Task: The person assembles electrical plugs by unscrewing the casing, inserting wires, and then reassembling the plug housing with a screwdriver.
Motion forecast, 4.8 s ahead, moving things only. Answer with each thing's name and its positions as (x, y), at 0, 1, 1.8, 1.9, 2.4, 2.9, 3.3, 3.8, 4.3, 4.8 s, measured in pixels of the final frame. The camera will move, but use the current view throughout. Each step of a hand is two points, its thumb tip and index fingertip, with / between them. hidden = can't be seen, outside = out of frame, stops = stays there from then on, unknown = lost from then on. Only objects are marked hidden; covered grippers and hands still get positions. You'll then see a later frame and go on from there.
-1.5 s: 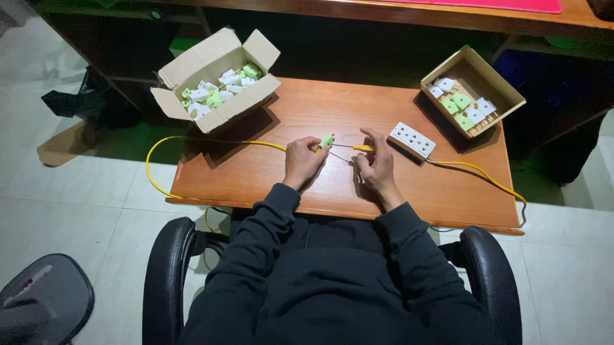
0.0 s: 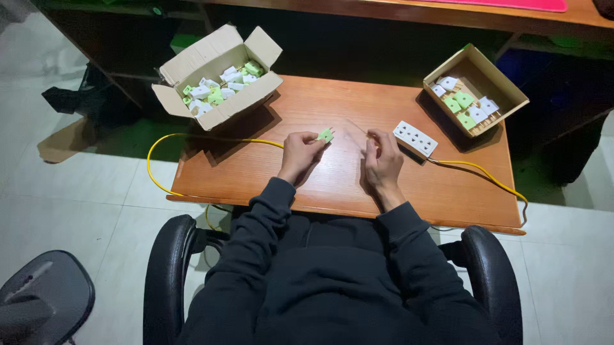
yellow-handled screwdriver: (369, 136) (352, 119) (358, 117) (358, 117) (358, 117) (358, 117) (358, 117) (358, 117) (362, 132) (349, 138)
green plug cover half: (325, 135) (326, 135) (329, 145) (330, 142) (342, 127) stops
green plug base half: (324, 137) (326, 138) (329, 148) stops
left hand: (325, 143)/(321, 138) (322, 140)/(324, 126) (323, 151)/(327, 140) (324, 152)/(326, 140) (326, 151)/(325, 139) (327, 153)/(325, 142) (330, 153)/(328, 141) (329, 145)/(328, 141) (316, 130)/(318, 125) (314, 128)/(316, 121)
right hand: (369, 139)/(368, 131) (338, 138)/(341, 121) (329, 153)/(330, 138) (329, 151)/(331, 135) (345, 134)/(346, 124) (340, 149)/(338, 140) (339, 145)/(342, 141) (339, 141)/(338, 136) (364, 140)/(369, 136) (352, 141)/(352, 137)

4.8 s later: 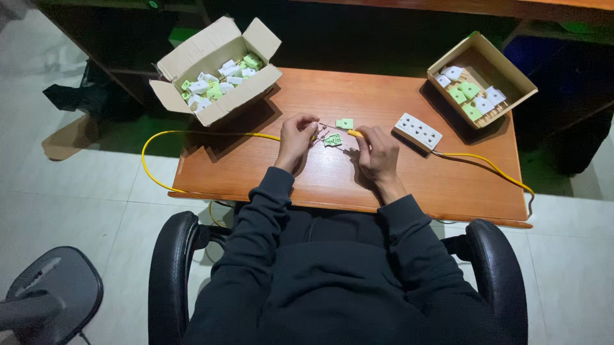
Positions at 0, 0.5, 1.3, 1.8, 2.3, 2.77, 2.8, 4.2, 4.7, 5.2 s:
left hand: (315, 122)/(317, 115) (317, 126)/(316, 117) (319, 131)/(321, 124) (321, 132)/(324, 125) (320, 131)/(320, 126) (322, 130)/(319, 122) (322, 130)/(319, 120) (321, 132)/(326, 128) stops

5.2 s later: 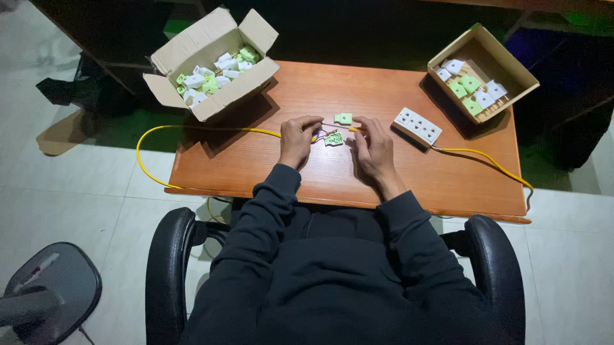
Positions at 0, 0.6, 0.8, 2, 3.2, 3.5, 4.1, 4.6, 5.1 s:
yellow-handled screwdriver: (351, 129) (352, 126) (362, 115) (351, 133) stops
right hand: (354, 131)/(353, 118) (356, 133)/(353, 123) (363, 126)/(364, 115) (356, 140)/(351, 131) (353, 139)/(348, 132) (355, 138)/(349, 131) (354, 135)/(349, 128) (352, 139)/(348, 132) (361, 134)/(355, 128)

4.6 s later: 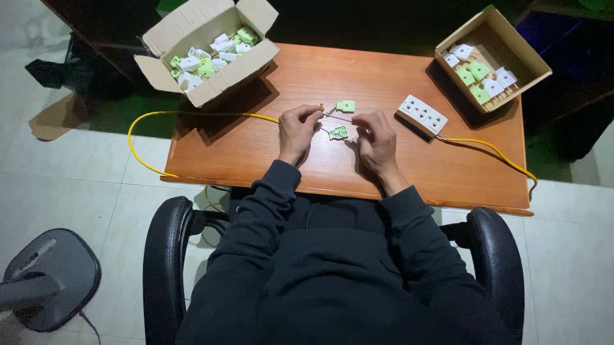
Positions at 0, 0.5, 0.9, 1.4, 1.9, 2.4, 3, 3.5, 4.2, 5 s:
yellow-handled screwdriver: (354, 122) (355, 125) (356, 122) (357, 123) (359, 121) (361, 123) (359, 121) (360, 123) (361, 119) (381, 112)
left hand: (319, 113)/(320, 108) (321, 113)/(321, 109) (321, 113)/(321, 108) (323, 115)/(321, 109) (327, 120)/(324, 109) (328, 121)/(326, 110) (325, 119)/(322, 108) (327, 120)/(324, 111) (328, 118)/(325, 107) (332, 117)/(331, 106)
right hand: (355, 127)/(351, 120) (364, 122)/(358, 116) (361, 122)/(358, 111) (364, 119)/(358, 112) (362, 123)/(361, 106) (367, 114)/(359, 109) (356, 127)/(354, 109) (371, 111)/(360, 109) (361, 120)/(357, 109) (387, 111)/(382, 105)

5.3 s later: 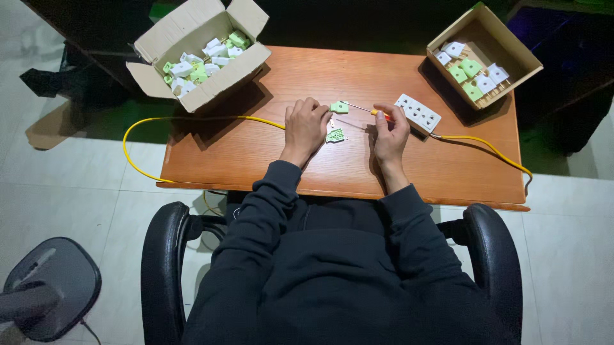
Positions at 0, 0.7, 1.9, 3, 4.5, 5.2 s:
yellow-handled screwdriver: (374, 112) (372, 114) (352, 121) (361, 119) (357, 121) (381, 113)
left hand: (330, 114)/(327, 112) (320, 111)/(320, 107) (316, 108)/(320, 107) (328, 115)/(328, 110) (327, 116)/(327, 111) (337, 129)/(341, 127)
right hand: (377, 112)/(373, 105) (375, 113)/(371, 106) (352, 119)/(352, 116) (370, 117)/(376, 114) (357, 120)/(369, 118) (388, 110)/(392, 111)

